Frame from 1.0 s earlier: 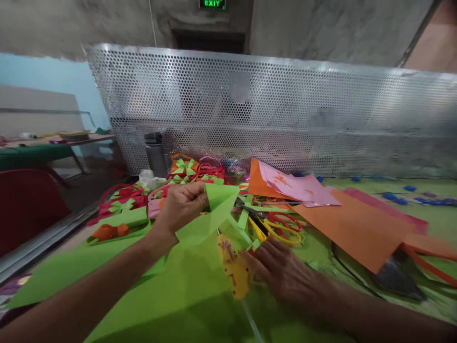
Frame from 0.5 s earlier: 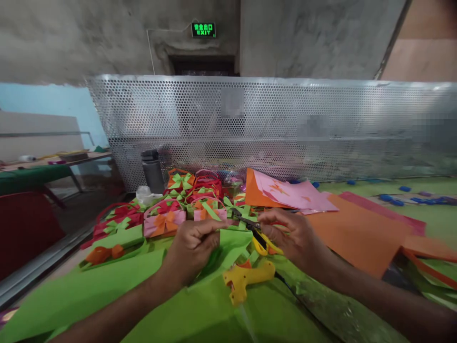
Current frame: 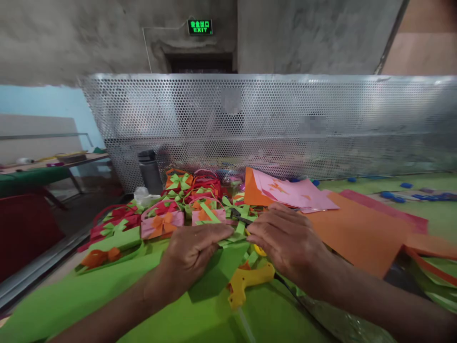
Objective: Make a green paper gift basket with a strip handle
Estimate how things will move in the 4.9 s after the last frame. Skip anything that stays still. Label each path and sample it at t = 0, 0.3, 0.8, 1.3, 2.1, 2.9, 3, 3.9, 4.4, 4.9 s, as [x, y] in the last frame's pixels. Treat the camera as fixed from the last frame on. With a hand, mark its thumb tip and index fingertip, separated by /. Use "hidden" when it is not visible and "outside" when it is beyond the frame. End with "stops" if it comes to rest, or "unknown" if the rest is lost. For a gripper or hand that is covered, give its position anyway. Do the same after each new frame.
green folded paper basket: [221, 267] [222, 270] [222, 274] [222, 276] [224, 276] [225, 282] [225, 283] [220, 280] [225, 288] [227, 295]
left hand: [220, 238]/[239, 233] [224, 239]/[240, 238] [227, 245]/[240, 246] [229, 247]/[239, 252] [233, 252]/[243, 253] [234, 260]/[240, 260] [236, 260]/[241, 255] [230, 254]/[240, 252] [231, 258]/[235, 253] [232, 261]/[243, 262]
right hand: [249, 239]/[249, 240] [255, 242]/[248, 243] [254, 243]/[247, 247] [254, 249]/[245, 254] [262, 253]/[242, 258] [252, 256]/[244, 260] [251, 256]/[247, 263] [252, 260]/[240, 257] [258, 264]/[244, 262] [259, 262]/[243, 268]

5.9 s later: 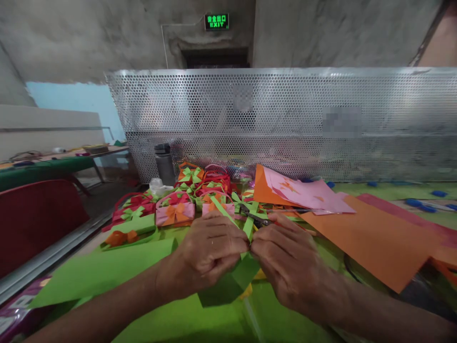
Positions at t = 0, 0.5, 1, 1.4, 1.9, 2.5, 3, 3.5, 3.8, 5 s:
green folded paper basket: [233, 277] [235, 278] [235, 281] [237, 277] [237, 265] [228, 233] [229, 220] [248, 198] [236, 215] [231, 244]
left hand: [241, 249]/[254, 259] [239, 246]/[254, 252] [233, 247]/[250, 258] [233, 247]/[253, 255] [237, 239]/[248, 247] [229, 218]/[228, 230] [231, 213]/[241, 214] [201, 192]/[213, 206] [217, 225]/[220, 212] [230, 243]/[228, 234]
right hand: [260, 253]/[251, 258] [265, 253]/[250, 254] [262, 257]/[250, 261] [269, 253]/[249, 254] [268, 243]/[252, 247] [256, 254]/[255, 216] [257, 242]/[243, 220] [262, 214]/[251, 197] [250, 231]/[239, 215] [243, 246]/[239, 230]

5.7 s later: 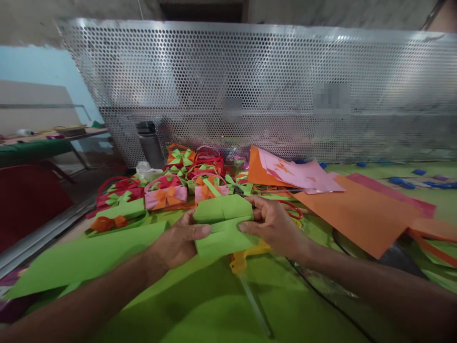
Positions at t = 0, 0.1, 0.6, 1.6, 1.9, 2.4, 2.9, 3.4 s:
green folded paper basket: [226, 225] [225, 229] [226, 226] [194, 206] [201, 211] [206, 224] [207, 237] [221, 242]
long green paper strip: [213, 189] [213, 189] [213, 189] [213, 189] [213, 189] [211, 192] [216, 169] [221, 170]
left hand: [218, 232]/[222, 215] [223, 231]/[226, 220] [217, 216]/[221, 206] [195, 197]/[194, 195] [204, 204]/[204, 201] [207, 216]/[208, 212] [206, 226]/[214, 219] [220, 234]/[216, 223]

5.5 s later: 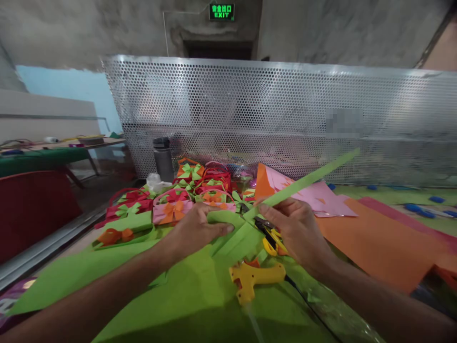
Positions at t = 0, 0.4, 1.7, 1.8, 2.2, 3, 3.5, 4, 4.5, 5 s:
green folded paper basket: hidden [246, 248] [215, 200] [223, 211] [228, 222] stops
yellow hot glue gun: [252, 277] [252, 277] [263, 250] [262, 252] [264, 261] [265, 261] [265, 260] [264, 261] stops
long green paper strip: [301, 184] [283, 189] [213, 157] [228, 168] [236, 169] [242, 167] stops
right hand: [257, 208]/[255, 208] [247, 218]/[244, 220] [269, 252]/[256, 252] [272, 257]/[257, 250] [266, 262]/[262, 252] [276, 263]/[267, 255] [277, 265]/[269, 261] [283, 266]/[279, 270] [282, 269]/[284, 276] [273, 265]/[287, 277]

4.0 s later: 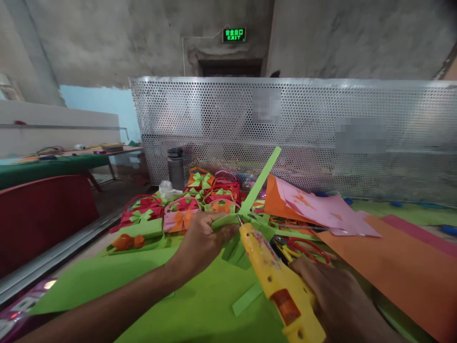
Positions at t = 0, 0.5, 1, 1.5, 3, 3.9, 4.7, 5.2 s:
green folded paper basket: [238, 234] [238, 235] [237, 235] [237, 235] [238, 236] [237, 236] [236, 237] [238, 248]
yellow hot glue gun: [278, 281] [277, 283] [278, 283] [277, 281] [274, 278] [272, 279] [272, 277] [281, 267]
long green paper strip: [261, 180] [260, 180] [259, 182] [258, 182] [258, 184] [258, 184] [258, 186] [245, 209]
left hand: [241, 227]/[238, 239] [239, 226]/[239, 238] [239, 230]/[236, 242] [239, 227]/[240, 237] [237, 228]/[239, 237] [236, 229]/[242, 236] [237, 230]/[240, 238] [237, 227]/[227, 218]
right hand: [299, 289]/[295, 293] [299, 293]/[301, 301] [288, 286]/[304, 303] [288, 283]/[305, 301] [286, 281]/[297, 294] stops

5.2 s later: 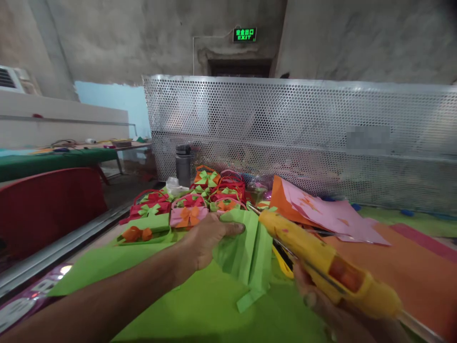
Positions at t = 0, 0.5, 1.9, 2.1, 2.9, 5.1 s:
green folded paper basket: [245, 246] [248, 241] [247, 242] [247, 242] [247, 242] [272, 304]
yellow hot glue gun: [289, 267] [299, 256] [289, 265] [290, 264] hidden hidden
long green paper strip: [253, 209] [258, 204] [260, 198] [260, 198] [259, 196] [357, 210]
left hand: [244, 225]/[234, 216] [247, 230]/[245, 232] [245, 230]/[245, 239] [244, 230]/[243, 240] [243, 230]/[245, 239] [278, 276]/[271, 276]

